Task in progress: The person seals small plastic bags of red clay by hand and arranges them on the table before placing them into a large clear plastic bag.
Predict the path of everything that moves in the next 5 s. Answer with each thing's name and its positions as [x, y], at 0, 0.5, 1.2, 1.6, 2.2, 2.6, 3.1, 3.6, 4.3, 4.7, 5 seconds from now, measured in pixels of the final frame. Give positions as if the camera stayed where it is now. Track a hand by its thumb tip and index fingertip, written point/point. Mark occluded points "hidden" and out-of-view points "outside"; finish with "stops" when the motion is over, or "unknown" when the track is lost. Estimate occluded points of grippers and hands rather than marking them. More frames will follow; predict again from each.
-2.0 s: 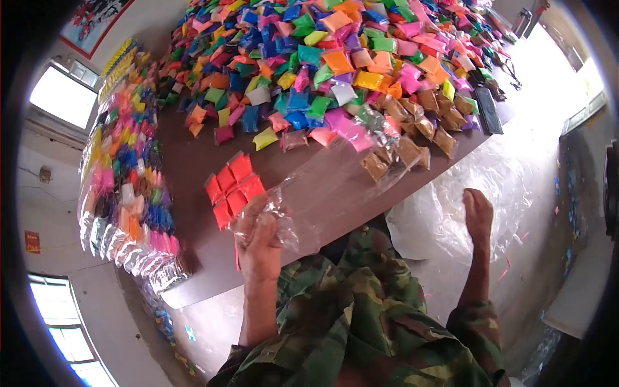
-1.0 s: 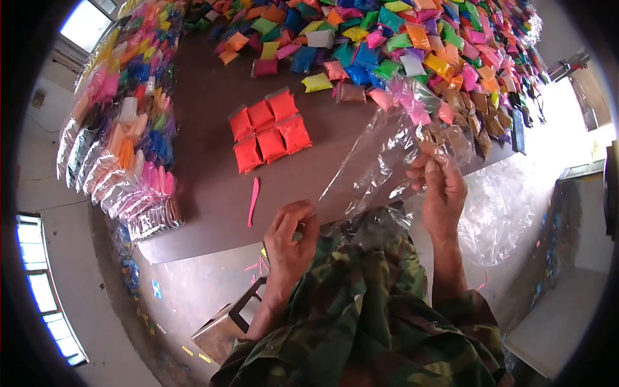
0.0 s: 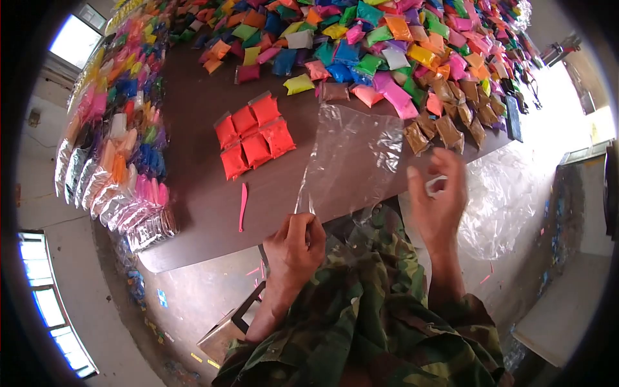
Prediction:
large clear plastic bag: [350, 169] [359, 171] [347, 177] [354, 176] [365, 181] [357, 176] [350, 175] [335, 173] [324, 163] [343, 162] [342, 161]
bunch of red clay packets: [253, 135] [253, 135] [253, 135] [253, 135] [253, 135] [253, 135] [250, 130] [228, 143] [206, 171] stops
left hand: [313, 221]/[309, 221] [343, 236]/[342, 232] [304, 218]/[296, 210] [322, 242]/[309, 247] [336, 261]/[325, 255] [315, 254]/[302, 241] [286, 139]/[266, 111] [265, 144]/[253, 125] [322, 150]/[329, 145] [355, 152]/[368, 134] [352, 134]/[358, 112]
right hand: [417, 171]/[436, 150] [345, 180]/[334, 185] [359, 165]/[335, 170] [375, 152]/[356, 151] [396, 131]/[376, 110] [360, 148]/[349, 121] [332, 184]/[323, 179] [321, 199]/[317, 202] [315, 225]/[311, 216] [317, 238]/[318, 230] [321, 229]/[316, 217]

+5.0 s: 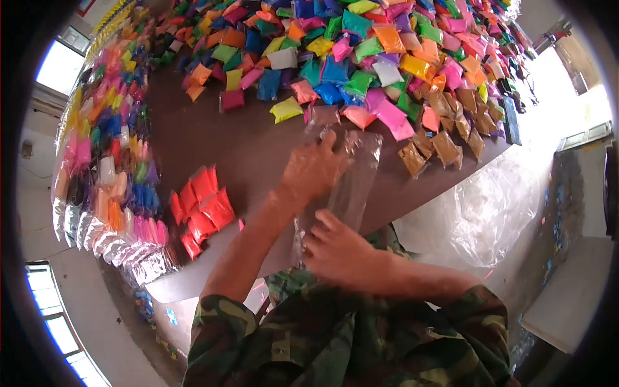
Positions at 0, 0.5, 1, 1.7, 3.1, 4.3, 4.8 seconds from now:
large clear plastic bag: [337, 193] [313, 212] [318, 213] [301, 195] [274, 158] [266, 165] [275, 167]
left hand: [346, 162]/[350, 137] [318, 192]/[315, 169] [337, 263]/[331, 258] [335, 270]/[335, 246] [316, 212]/[314, 183] [291, 197]/[301, 172] [294, 161]/[281, 134]
right hand: [321, 264]/[315, 253] [352, 160]/[353, 139] [338, 152]/[340, 141] [312, 122]/[312, 113] [324, 209]/[333, 190] [323, 208]/[324, 177] [323, 206]/[321, 180]

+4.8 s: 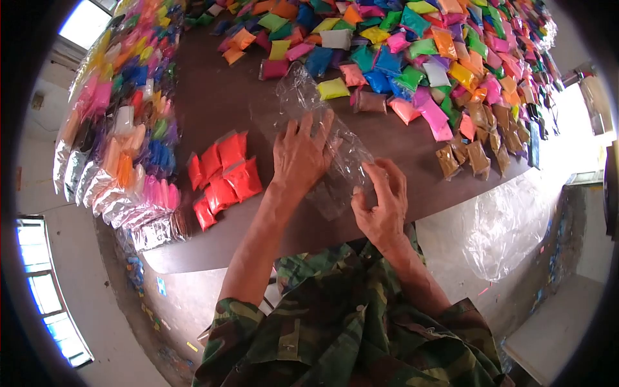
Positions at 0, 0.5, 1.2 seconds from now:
left hand: [336, 141]/[327, 111] [320, 115]/[306, 90] [293, 153]/[284, 134]

